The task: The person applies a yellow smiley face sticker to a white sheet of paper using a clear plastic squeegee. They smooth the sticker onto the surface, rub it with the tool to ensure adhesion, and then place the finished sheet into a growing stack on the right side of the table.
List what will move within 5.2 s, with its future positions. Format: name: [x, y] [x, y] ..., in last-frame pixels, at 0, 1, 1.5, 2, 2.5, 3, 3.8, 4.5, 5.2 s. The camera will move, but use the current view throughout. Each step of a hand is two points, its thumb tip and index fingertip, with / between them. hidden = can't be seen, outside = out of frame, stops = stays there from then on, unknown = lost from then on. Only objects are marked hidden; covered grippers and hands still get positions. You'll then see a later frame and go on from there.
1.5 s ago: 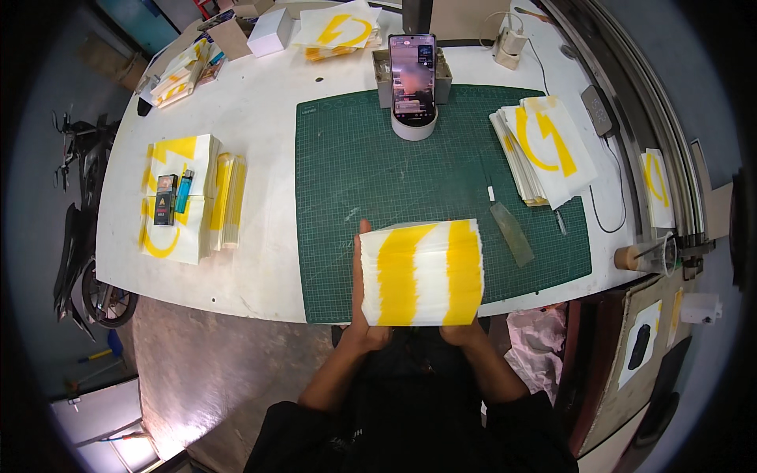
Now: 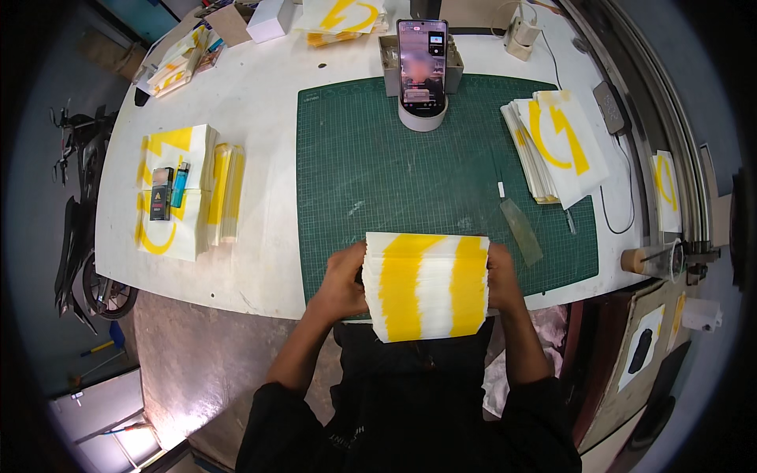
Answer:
stack of folded white and yellow paper bags: [426, 286] [413, 232] [415, 231] [413, 232] stops
left hand: [395, 289]/[389, 250] [405, 248]/[398, 238] [434, 243]/[414, 196] unknown
right hand: [450, 273]/[450, 249] [420, 242]/[432, 200] [421, 244]/[429, 203] [419, 247]/[428, 205] [418, 244]/[427, 203] [417, 240]/[428, 201] [415, 242]/[427, 203] [411, 244]/[422, 204] [396, 227]/[415, 181]

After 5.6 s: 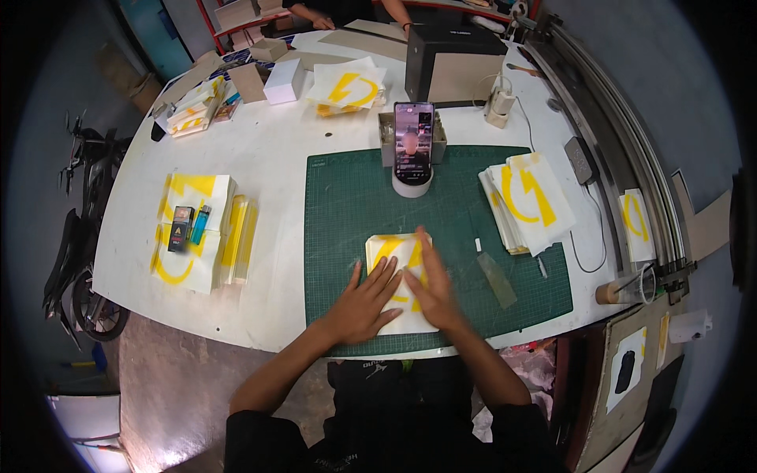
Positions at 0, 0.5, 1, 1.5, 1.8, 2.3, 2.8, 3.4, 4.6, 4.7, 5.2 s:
stack of folded white and yellow paper bags: [400, 281] [407, 287] [401, 300] [405, 300] [403, 299] [401, 295] [372, 273] [267, 243] stops
white paper bag with yellow logo: [535, 201] [535, 201] [535, 201] [535, 201] [535, 201] [535, 201] [535, 201] [535, 201] [405, 298] [402, 302] [402, 322]
left hand: [399, 311]/[399, 271] [379, 278]/[362, 267] [391, 288]/[370, 264] [390, 310]/[351, 258] [377, 299]/[347, 259] [381, 312]/[365, 278] [347, 285]/[342, 266] [261, 310]/[244, 297] [359, 283]/[374, 285] [355, 292]/[370, 294] [362, 316]/[365, 299]
right hand: [405, 272]/[426, 232] [432, 264]/[433, 266] [419, 289]/[438, 261] [415, 305]/[431, 248] [414, 309]/[432, 258] [415, 314]/[423, 278] [403, 295]/[402, 275] [289, 254]/[304, 246] [436, 340]/[434, 326] [446, 329]/[454, 307] [453, 296]/[455, 296]

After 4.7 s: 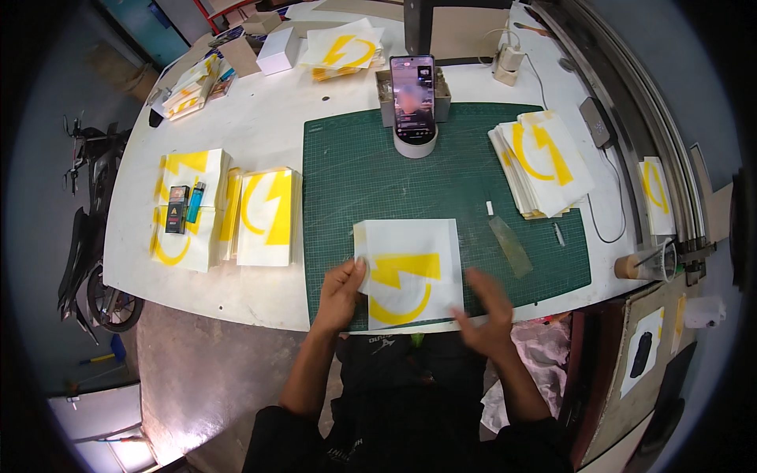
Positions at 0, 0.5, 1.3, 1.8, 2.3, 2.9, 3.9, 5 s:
white paper bag with yellow logo: [409, 272] [409, 292] [423, 291] [432, 278] [435, 284] [426, 250] [418, 249] [418, 251]
left hand: [358, 262]/[375, 263] [365, 287]/[368, 269] [363, 264]/[373, 266] [342, 269]/[326, 246] [387, 273]/[384, 262] [382, 253]/[388, 227] [401, 296]/[416, 278] [411, 325]/[400, 288]
right hand: [456, 301]/[465, 277] [464, 265]/[465, 266] [502, 313]/[456, 280] [510, 302]/[459, 271] [484, 257]/[452, 255] [465, 287]/[488, 223] [465, 288]/[471, 268] [450, 310]/[455, 295]

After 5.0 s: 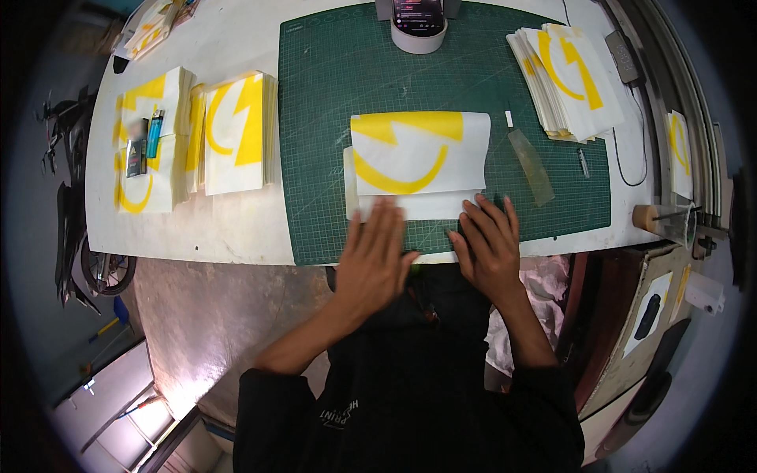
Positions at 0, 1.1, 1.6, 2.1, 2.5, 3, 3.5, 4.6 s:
white paper bag with yellow logo: [418, 166] [417, 172] [424, 176] [422, 175] [422, 175] [421, 174] [420, 177] [412, 194]
left hand: [411, 255]/[398, 211] [409, 253]/[395, 215] [415, 249]/[424, 225] [400, 232]/[412, 205] [388, 229]/[396, 147] [384, 236]/[385, 130] [399, 230]/[410, 173] [402, 256]/[402, 222]
right hand: [456, 237]/[463, 220] [465, 243]/[477, 218] [485, 126]/[479, 102] [445, 233]/[446, 208] [459, 230]/[449, 148] [432, 238]/[415, 135] [451, 213]/[448, 176] [440, 249]/[442, 224]

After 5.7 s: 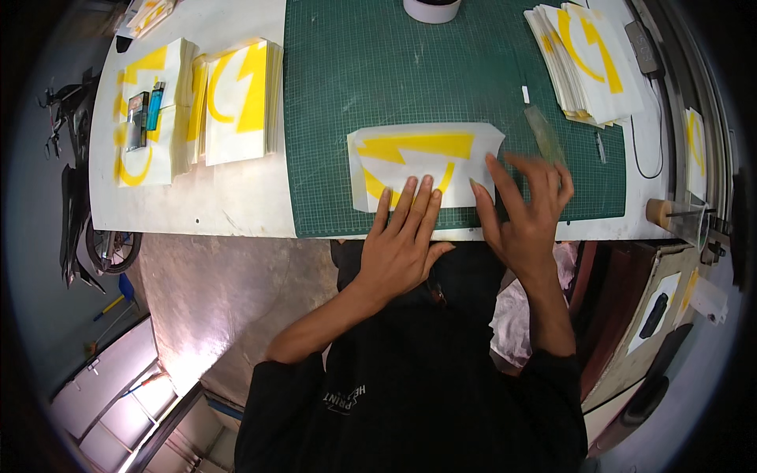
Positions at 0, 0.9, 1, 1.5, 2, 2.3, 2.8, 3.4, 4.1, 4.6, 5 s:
white paper bag with yellow logo: [423, 167] [423, 166] [425, 167] [438, 163] [432, 164] [430, 164] [451, 170] [427, 145] [427, 140] [419, 181] [417, 226]
clear plastic squeegee strip: [545, 136] [545, 136] [545, 136] [549, 148] [511, 170] [485, 131] [477, 181] [464, 239] [460, 180] [544, 145] [544, 145]
left hand: [447, 245]/[435, 192] [415, 194]/[394, 136] [415, 194]/[395, 137] [421, 199]/[394, 141] [410, 205]/[382, 140] [415, 207]/[383, 141] [454, 135]/[468, 129] [425, 163]/[425, 112] [419, 216]/[441, 123] [413, 205]/[400, 159] [342, 153]/[338, 134]
right hand: [475, 189]/[481, 161] [411, 160]/[421, 128] [395, 190]/[407, 138] [547, 165]/[568, 157] [491, 199]/[493, 188] [483, 149]/[489, 133] [444, 197]/[445, 178] [479, 252]/[478, 248] [481, 193]/[488, 174] [474, 192]/[496, 167] [524, 151]/[541, 130]

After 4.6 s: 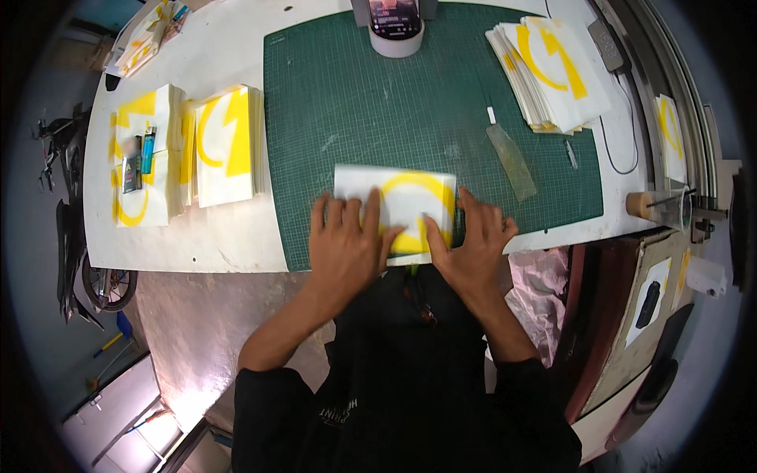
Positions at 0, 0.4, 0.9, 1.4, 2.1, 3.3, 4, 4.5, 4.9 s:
white paper bag with yellow logo: [396, 210] [398, 253] [406, 249] [230, 160] [221, 153] stops
white paper bag with yellow logo: [563, 71] [563, 71] [563, 71] [560, 70] [412, 186] [411, 212] [423, 231] [416, 215] [421, 203]
left hand: [395, 233]/[378, 191] [323, 191]/[318, 173] [394, 250]/[371, 229] [214, 152]/[188, 147] [352, 166]/[370, 161] [358, 219]/[353, 206] [363, 234]/[365, 213] [342, 216]/[328, 197] [360, 216]/[337, 193]
right hand: [451, 215]/[469, 189] [492, 170]/[506, 148] [567, 110]/[582, 97] [557, 116]/[567, 106] [467, 244]/[453, 230] [465, 225]/[469, 213] [493, 275]/[454, 221] [468, 204]/[439, 195] [476, 193]/[443, 186]

